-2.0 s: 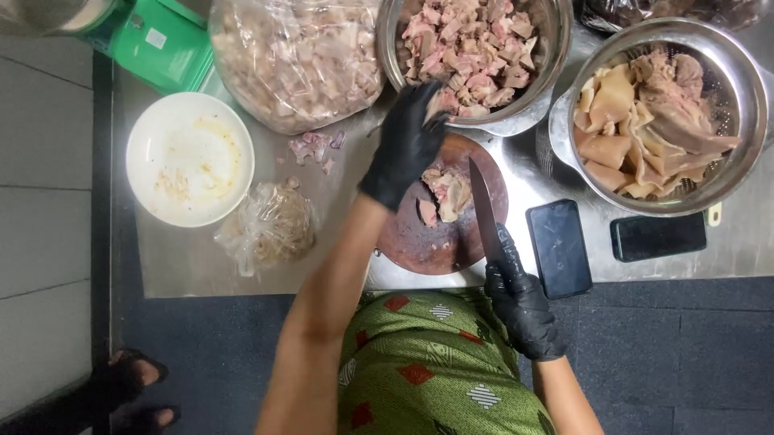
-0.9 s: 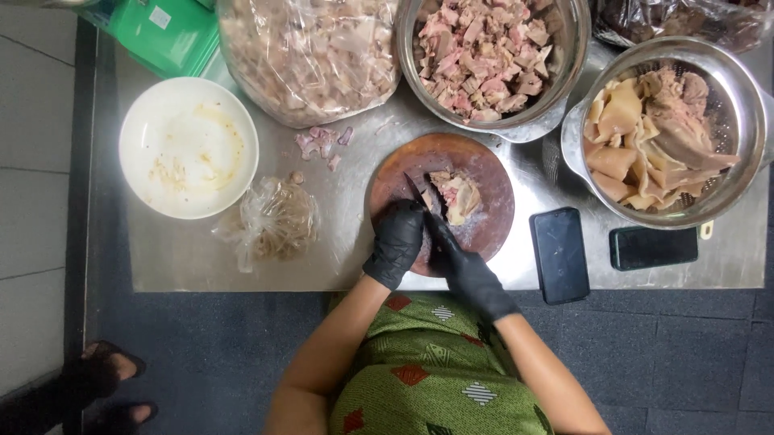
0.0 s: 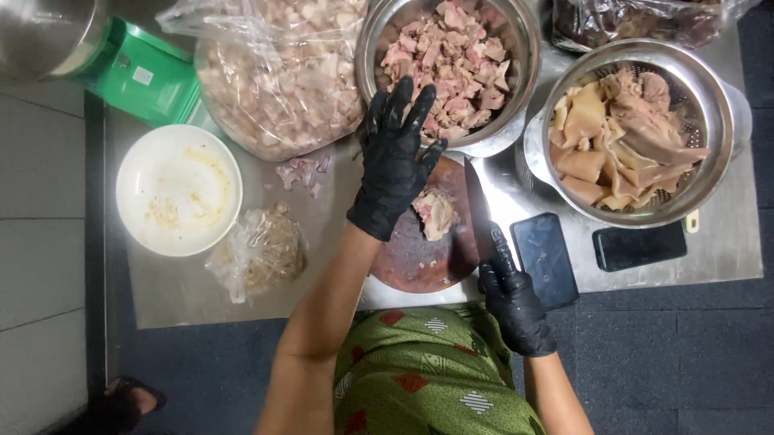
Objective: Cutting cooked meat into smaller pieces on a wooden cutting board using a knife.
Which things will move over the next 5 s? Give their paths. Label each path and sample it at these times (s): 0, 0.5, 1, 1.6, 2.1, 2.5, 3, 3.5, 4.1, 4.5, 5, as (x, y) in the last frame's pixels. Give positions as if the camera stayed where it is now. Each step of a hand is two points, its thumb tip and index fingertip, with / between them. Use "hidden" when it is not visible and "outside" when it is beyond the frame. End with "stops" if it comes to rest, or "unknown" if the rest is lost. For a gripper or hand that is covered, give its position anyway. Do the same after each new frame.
black-handled kitchen knife: (485, 225) (469, 240) (423, 241) (384, 187) (417, 238) (428, 247) (390, 224) (463, 241) (432, 226) (424, 182) (438, 248)
fatty chunk of cooked meat: (434, 214) (424, 213) (410, 210) (404, 202) (407, 218) (397, 215) (400, 202) (412, 193) (423, 199) (418, 208) (414, 207)
brown piece of cooked meat: hidden hidden hidden hidden hidden (375, 229) (400, 263) (387, 253) (369, 238) stops
left hand: (439, 136)/(432, 90) (422, 219)/(414, 196) (411, 215)/(396, 200) (393, 206)/(383, 192) (401, 225)/(398, 217) (369, 220)/(366, 214) (402, 256)/(398, 257) (412, 203)/(410, 176) (421, 212)/(418, 194) (423, 216)/(414, 201) (414, 221)/(405, 215)
right hand: (481, 272)/(492, 230) (473, 287)/(466, 273) (434, 287)/(440, 258) (394, 230)/(386, 186) (432, 282)/(416, 245) (433, 288)/(431, 240) (406, 273)/(406, 243) (457, 301)/(457, 265) (437, 282)/(438, 236) (426, 230)/(428, 181) (471, 295)/(446, 273)

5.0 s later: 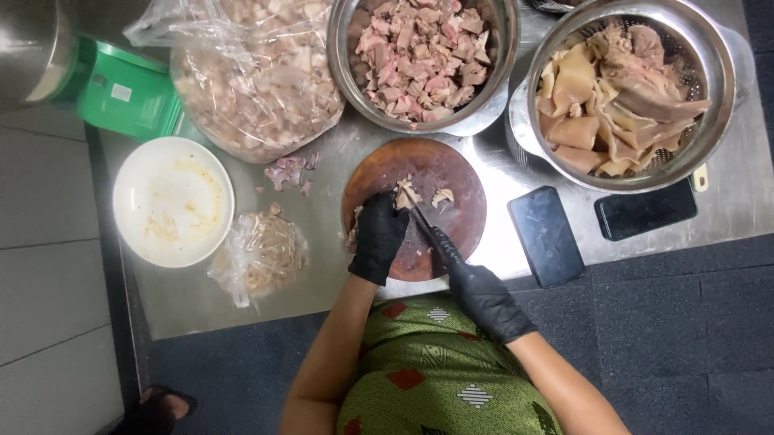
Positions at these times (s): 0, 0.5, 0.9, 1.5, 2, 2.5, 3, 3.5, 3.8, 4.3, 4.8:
black-handled kitchen knife: (433, 234) (389, 170) (424, 220) (420, 225) (422, 228) (414, 223) (405, 217) (406, 243) (384, 223) (462, 224) (431, 196)
fatty chunk of cooked meat: (406, 195) (397, 195) (377, 182) (404, 200) (399, 205) (398, 200) (378, 197) (382, 213) (391, 238) hidden hidden
brown piece of cooked meat: (354, 230) (354, 230) (354, 230) (354, 230) (340, 236) (327, 242) (315, 246) stops
handful of chopped meat: (443, 196) (443, 196) (443, 196) (443, 196) (443, 196) (443, 196) (443, 196) (443, 196) (443, 196) (438, 196) (420, 78)
left hand: (407, 209)/(397, 203) (406, 201)/(394, 191) (390, 183)/(372, 173) (399, 209)/(397, 202) (392, 207)/(388, 195) (397, 206)/(390, 208) (374, 194)/(367, 199) (380, 223)/(374, 212) (401, 246)/(398, 247) (446, 220)/(425, 174) (427, 101)/(391, 48)
right hand: (470, 278)/(444, 259) (400, 216)/(395, 172) (439, 278)/(438, 250) (430, 270)/(420, 243) (421, 276)/(412, 241) (439, 282)/(428, 240) (417, 268)/(413, 224) (417, 285)/(407, 245) (408, 270)/(399, 235) (455, 266)/(454, 237) (466, 211)/(442, 175)

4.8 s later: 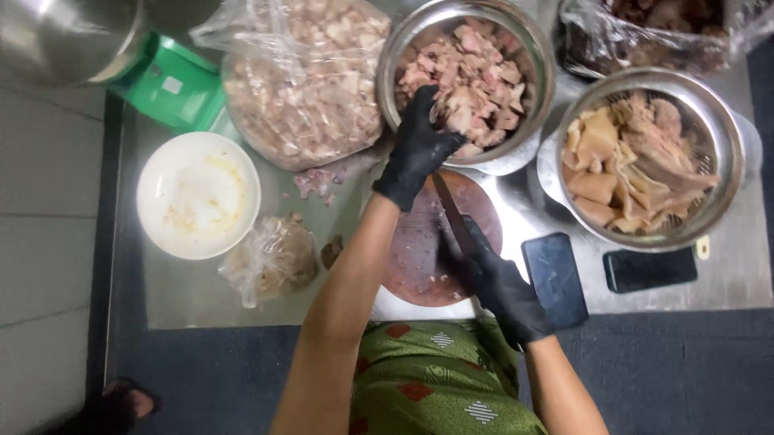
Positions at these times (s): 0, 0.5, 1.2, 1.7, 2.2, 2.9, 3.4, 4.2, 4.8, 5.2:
black-handled kitchen knife: (461, 227) (441, 254) (455, 274) (414, 217) (435, 273) (401, 244) (420, 279) (393, 240) (482, 248) (498, 238)
brown piece of cooked meat: (331, 251) (331, 247) (430, 239) (422, 239) (403, 237) (395, 245) (393, 241) (392, 242) (406, 239) hidden
left hand: (464, 138)/(437, 86) (347, 254)/(336, 243) (424, 250)/(416, 228) (423, 242)/(412, 223) (405, 245)/(393, 230) (395, 246)/(391, 240) (396, 249)/(393, 238) (397, 251)/(395, 243) (413, 236)/(410, 231) (459, 208)/(451, 186)
right hand: (493, 246)/(475, 209) (456, 302)/(452, 258) (465, 325)/(471, 315) (428, 266)/(424, 226) (446, 320)/(454, 315) (408, 285)/(407, 249) (433, 319)/(434, 303) (412, 286)/(393, 241) (486, 287)/(495, 242) (491, 277)/(484, 261)

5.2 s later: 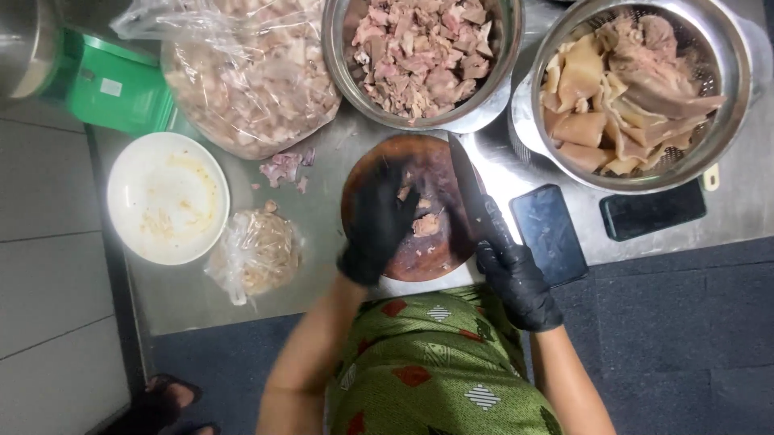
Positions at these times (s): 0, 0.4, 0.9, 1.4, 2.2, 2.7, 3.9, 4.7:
black-handled kitchen knife: (475, 203) (416, 235) (401, 230) (405, 230) (424, 248) (458, 224) (392, 251) (437, 241)
few brown meat cubes: (423, 215) (394, 201) (400, 199) (402, 201) (392, 210) (401, 210) (396, 212) (388, 213)
left hand: (426, 178)/(414, 154) (376, 223)/(362, 201) (378, 211)/(375, 200) (376, 207)/(373, 204) (372, 224)/(367, 228) (388, 220)/(372, 184) (381, 241)/(377, 226) (372, 201)/(357, 192)
right hand: (471, 245)/(463, 229) (433, 266)/(436, 254) (435, 287)/(427, 255) (429, 281)/(420, 247) (431, 288)/(429, 259) (466, 271)/(462, 232) (400, 289)/(387, 250) (437, 289)/(436, 268)

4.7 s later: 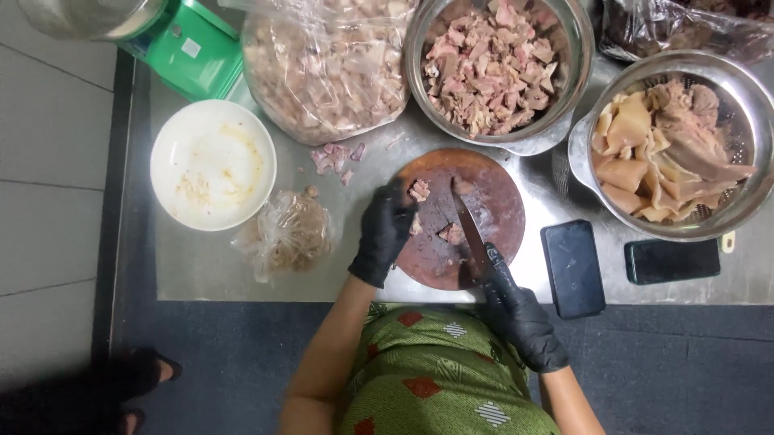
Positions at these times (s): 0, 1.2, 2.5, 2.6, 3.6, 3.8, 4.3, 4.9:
black-handled kitchen knife: (479, 248) (453, 252) (429, 231) (419, 213) (514, 232) (511, 221) (482, 220) (467, 239)
few brown meat cubes: (433, 214) (437, 209) (440, 203) (440, 200) (463, 212) (453, 217) (457, 216) (449, 203)
left hand: (421, 199)/(408, 188) (416, 230)/(402, 204) (418, 219)/(415, 205) (418, 220)/(413, 208) (455, 213)/(469, 189) (431, 199)/(438, 186) (446, 201)/(441, 170) (460, 204)/(448, 177)
right hand: (473, 294)/(473, 274) (455, 313)/(468, 272) (442, 295)/(443, 260) (435, 281)/(436, 245) (513, 272)/(521, 240) (510, 266)/(511, 260) (491, 261)/(492, 254) (456, 239)/(468, 213)

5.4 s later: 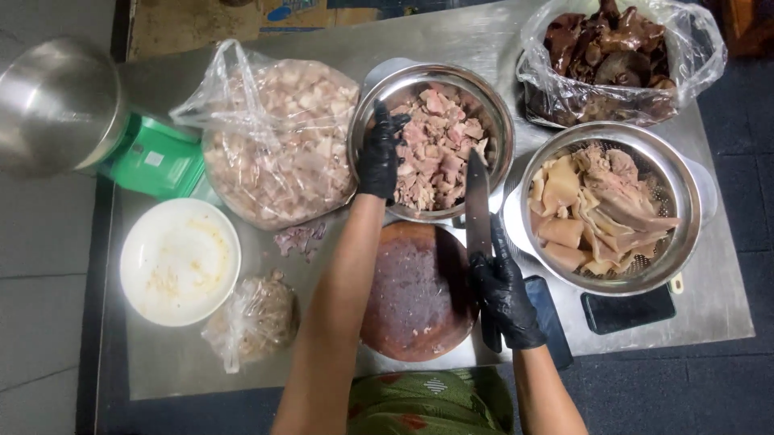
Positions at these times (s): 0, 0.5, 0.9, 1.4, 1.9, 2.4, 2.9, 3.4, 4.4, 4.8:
black-handled kitchen knife: (479, 230) (446, 177) (419, 163) (457, 178) (416, 284) (392, 280) (417, 285) (468, 306) (406, 257) (440, 288)
large tapered piece of cooked meat: (622, 199) (622, 199) (622, 199) (622, 199) (622, 199) (601, 181) (611, 172) (394, 282) (361, 286) (359, 286)
left hand: (383, 106)/(404, 109) (408, 155)/(406, 141) (405, 154)/(399, 156) (406, 171)/(402, 121) (584, 167)/(614, 133) (630, 178)/(625, 162) (603, 166)/(602, 141) (389, 294)/(373, 280) (417, 283)/(416, 275) (415, 278)/(409, 263)
right hand: (471, 262)/(494, 228) (445, 209)/(453, 166) (424, 208)/(420, 179) (448, 208)/(462, 164) (421, 288)/(422, 286) (434, 281)/(436, 272) (400, 307)/(403, 288) (488, 336)/(480, 316) (410, 306)/(409, 262) (457, 352)/(456, 318)

